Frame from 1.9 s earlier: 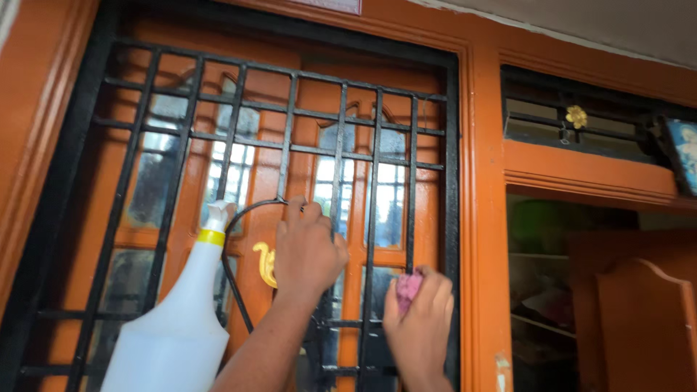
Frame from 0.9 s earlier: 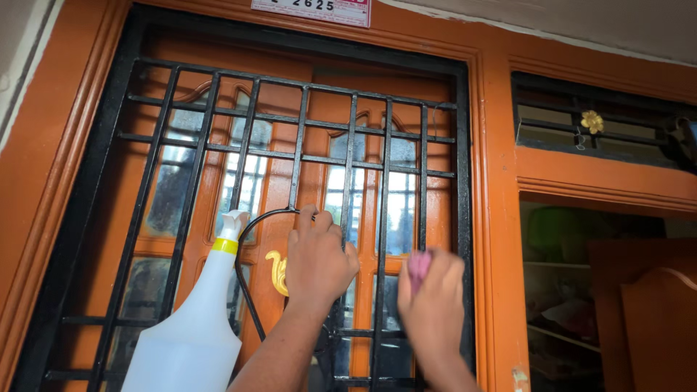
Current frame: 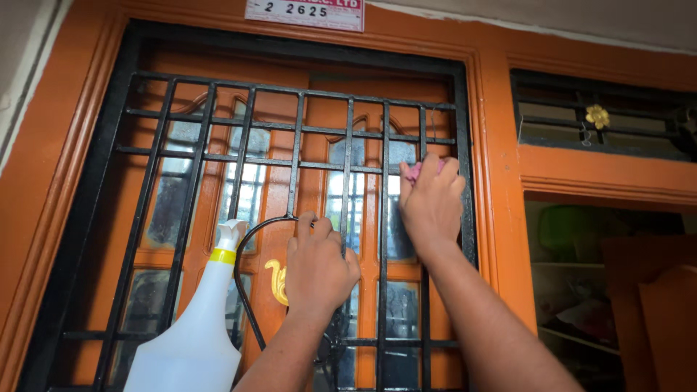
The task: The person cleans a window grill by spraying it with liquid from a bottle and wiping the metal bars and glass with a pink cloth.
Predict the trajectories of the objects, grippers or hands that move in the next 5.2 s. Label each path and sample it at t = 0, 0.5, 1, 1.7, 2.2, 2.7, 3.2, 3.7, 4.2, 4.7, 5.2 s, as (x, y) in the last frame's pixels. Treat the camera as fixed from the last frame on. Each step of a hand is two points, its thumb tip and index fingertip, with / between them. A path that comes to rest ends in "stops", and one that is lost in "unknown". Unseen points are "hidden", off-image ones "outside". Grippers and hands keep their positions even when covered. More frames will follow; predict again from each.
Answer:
pink cloth: (418, 171) (417, 231) (415, 286) (407, 159) (412, 255) (366, 278) (365, 163) (366, 218) (363, 285) (363, 172) (366, 169)
left hand: (348, 251)/(336, 243) (342, 250)/(332, 244) (343, 249)/(333, 243) (343, 249)/(331, 242) (346, 248)/(332, 241) (316, 225)/(311, 205) (322, 226)/(314, 208) (326, 237)/(321, 232) (312, 266)/(316, 242) (201, 181)/(198, 168) (187, 206)/(157, 166)
right hand: (399, 167)/(427, 161) (405, 230)/(427, 221) (402, 288)/(423, 264) (399, 168)/(425, 135) (404, 259)/(423, 237) (360, 286)/(371, 251) (361, 165)/(378, 141) (355, 236)/(376, 205) (355, 302)/(374, 265) (356, 186)/(369, 162) (356, 185)/(370, 161)

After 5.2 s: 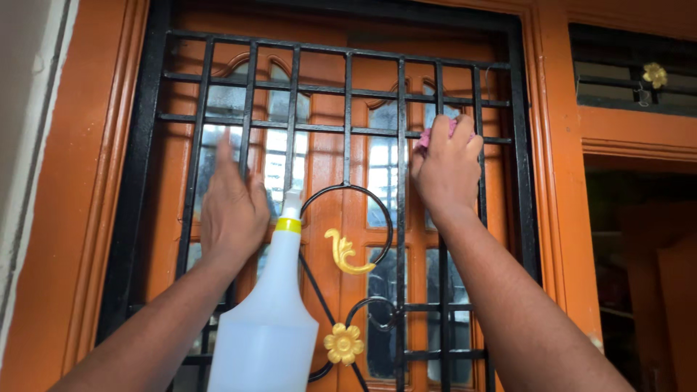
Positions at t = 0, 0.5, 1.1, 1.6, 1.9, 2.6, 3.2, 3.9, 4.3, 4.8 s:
pink cloth: (431, 135) (430, 214) (437, 152) (437, 143) (448, 187) (451, 227) (443, 176) (450, 240) (434, 136) (439, 175)
left hand: (257, 175)/(222, 134) (246, 169)/(250, 193) (246, 172)/(245, 195) (248, 173)/(244, 199) stops
right hand: (418, 153)/(438, 126) (420, 227)/(434, 207) (414, 169)/(428, 160) (425, 150)/(449, 132) (432, 179)/(473, 163) (418, 234)/(458, 222) (457, 135)/(423, 159) (430, 236)/(464, 218) (419, 142)/(447, 113) (426, 175)/(447, 157)

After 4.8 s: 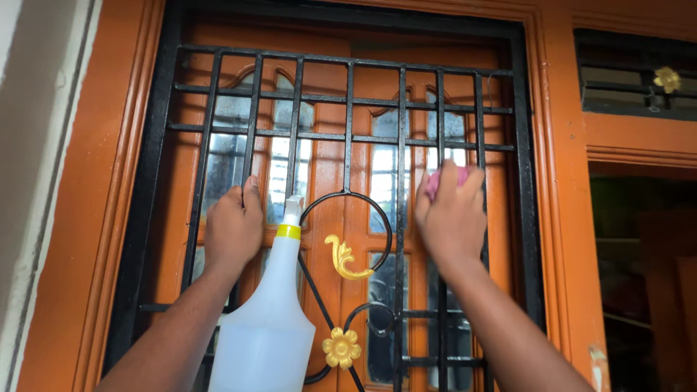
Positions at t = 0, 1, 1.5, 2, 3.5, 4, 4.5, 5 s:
pink cloth: (440, 182) (439, 123) (435, 169) (436, 228) (436, 227) (432, 147) (436, 178) (433, 239)
right hand: (427, 182)/(448, 164) (420, 132)/(442, 114) (419, 185)/(439, 153) (417, 236)/(440, 206) (419, 224)/(440, 204) (416, 156)/(438, 132) (423, 190)/(442, 160) (419, 248)/(439, 219)

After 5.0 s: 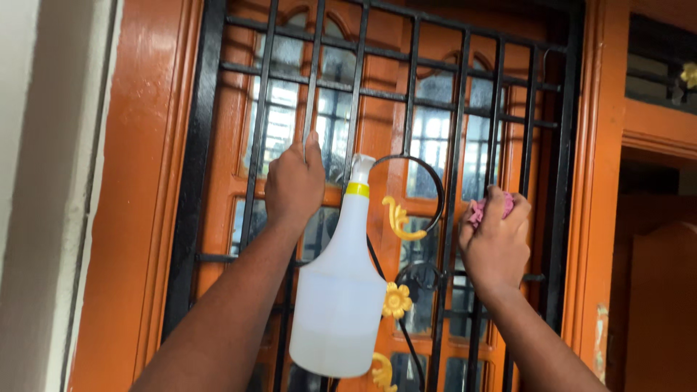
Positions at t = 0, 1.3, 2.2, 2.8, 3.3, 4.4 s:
pink cloth: (486, 209) (494, 136) (485, 238) (490, 117) (492, 117) (449, 210)
left hand: (316, 134)/(313, 157) (314, 134)/(312, 158) (314, 136)/(315, 164) (314, 133)/(314, 169) stops
right hand: (470, 216)/(495, 190) (482, 136)/(518, 119) (470, 230)/(501, 223) (479, 115)/(507, 113) (481, 115)/(511, 109) (435, 205)/(458, 188)

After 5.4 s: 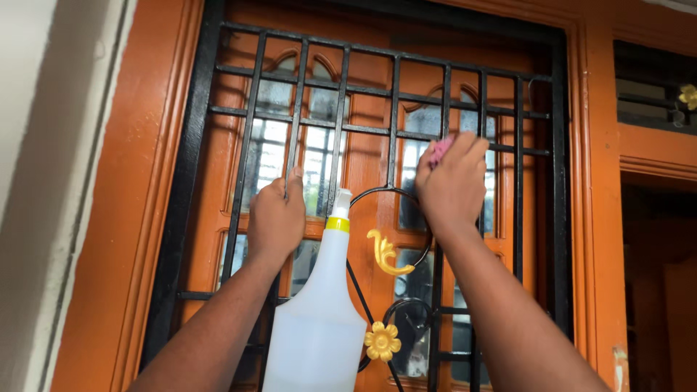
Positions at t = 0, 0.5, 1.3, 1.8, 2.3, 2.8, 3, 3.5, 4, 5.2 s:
white spray bottle: (321, 307) (321, 307) (321, 307) (321, 307) (321, 307) (321, 307) (321, 307) (321, 307) (322, 317) (272, 288)
pink cloth: (441, 151) (458, 194) (393, 154) (417, 230) (383, 150) (400, 157) (401, 169) (411, 209) (419, 214) (416, 213)
left hand: (298, 171)/(299, 206) (298, 171)/(293, 211) (298, 172)/(291, 212) (297, 171)/(292, 213) (298, 170)/(294, 208) (296, 173)/(291, 207) (299, 174)/(291, 207) (333, 206)/(294, 191) (361, 237)/(322, 213) (324, 193)/(321, 193)
right hand: (432, 145)/(459, 143) (450, 182)/(471, 174) (380, 156)/(397, 134) (391, 233)/(424, 201) (372, 145)/(390, 139) (384, 150)/(394, 135) (382, 174)/(402, 145) (399, 219)/(416, 183) (402, 218)/(419, 191) (401, 212)/(416, 187)

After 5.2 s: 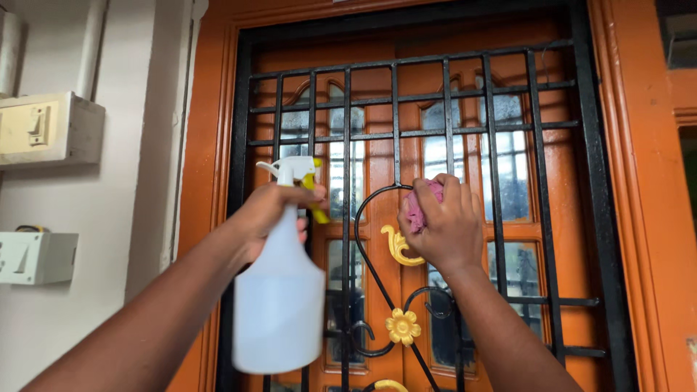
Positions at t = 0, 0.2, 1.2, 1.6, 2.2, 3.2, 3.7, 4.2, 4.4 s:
white spray bottle: (281, 274) (257, 284) (215, 298) (198, 303) (174, 305) (120, 326) (146, 311) (178, 293) (199, 286)
left hand: (322, 197)/(326, 197) (312, 203)/(311, 214) (246, 201)/(261, 228) (238, 209)/(247, 235) (219, 213)/(224, 230) (192, 235)/(191, 254) (211, 216)/(207, 235) (239, 200)/(240, 216) (257, 202)/(258, 215)

